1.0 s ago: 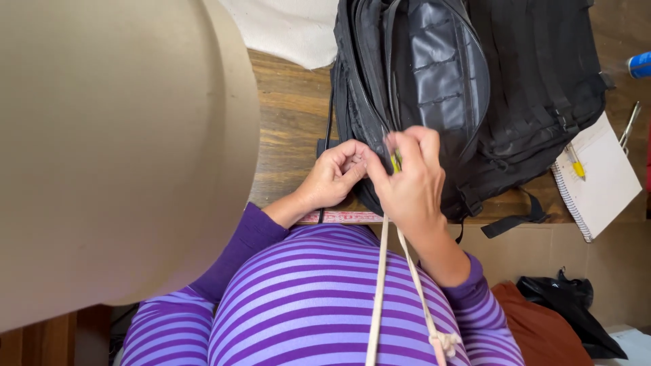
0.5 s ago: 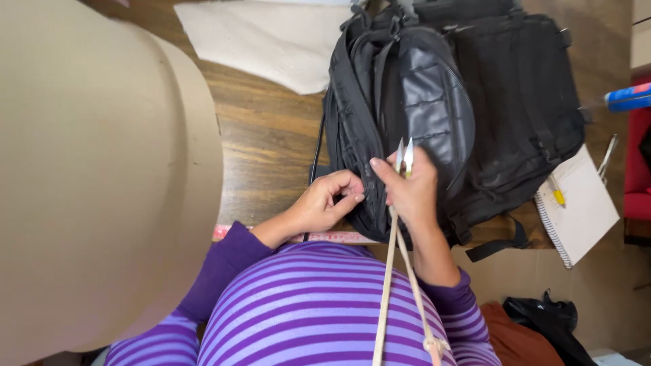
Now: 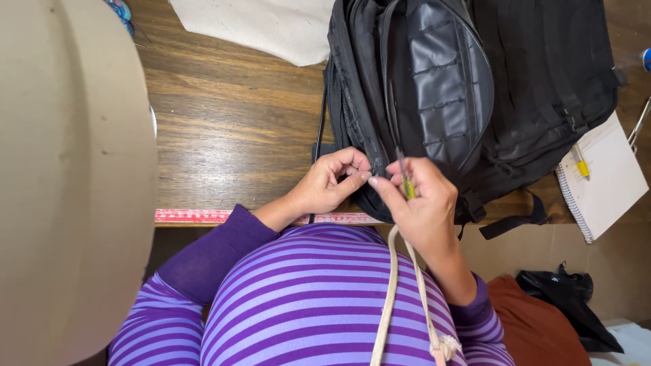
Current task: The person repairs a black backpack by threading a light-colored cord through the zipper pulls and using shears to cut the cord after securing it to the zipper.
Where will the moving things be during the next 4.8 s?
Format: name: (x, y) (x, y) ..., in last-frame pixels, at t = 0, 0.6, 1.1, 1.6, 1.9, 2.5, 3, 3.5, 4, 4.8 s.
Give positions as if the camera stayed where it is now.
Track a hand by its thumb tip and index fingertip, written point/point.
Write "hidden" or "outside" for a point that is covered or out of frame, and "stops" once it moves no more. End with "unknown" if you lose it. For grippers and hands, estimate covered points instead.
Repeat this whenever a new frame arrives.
yellow-handled thread snips: (407, 181) (394, 190) (377, 207) (386, 208) (386, 209) (389, 209) (383, 205) (381, 204) (381, 202) (387, 204)
right hand: (378, 177)/(392, 168) (399, 191)/(387, 173) (375, 192)/(360, 195) (385, 178)/(367, 191) (380, 177)/(365, 195) (380, 178)/(368, 196) (375, 173)/(363, 191) (376, 170)/(362, 188) stops

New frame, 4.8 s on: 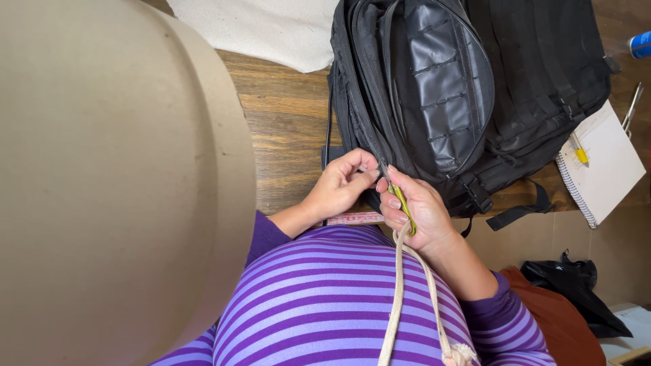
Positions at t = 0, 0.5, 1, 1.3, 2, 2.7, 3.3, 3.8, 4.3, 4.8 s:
yellow-handled thread snips: (400, 199) (397, 199) (396, 195) (394, 195) (399, 190) (398, 189) (388, 193) (402, 170) (423, 129) (415, 131)
black backpack: (465, 94) (466, 94) (463, 91) (462, 90) (462, 89) (464, 90) (462, 90) (463, 87) (476, 85) (477, 80)
left hand: (378, 171)/(378, 171) (371, 165)/(375, 169) (371, 166)/(374, 165) (369, 164)/(373, 163) (371, 166)/(374, 165) (373, 165)/(375, 164) (370, 168)/(376, 166) (364, 167)/(371, 165) (373, 142)/(371, 134) (364, 116)/(363, 118)
right hand: (391, 167)/(377, 186) (390, 167)/(374, 185) (388, 164)/(373, 182) (386, 163)/(373, 183) (390, 156)/(377, 177) (385, 156)/(377, 181) (382, 160)/(369, 180) (388, 170)/(386, 175) (400, 121)/(408, 125) (394, 124)/(408, 133)

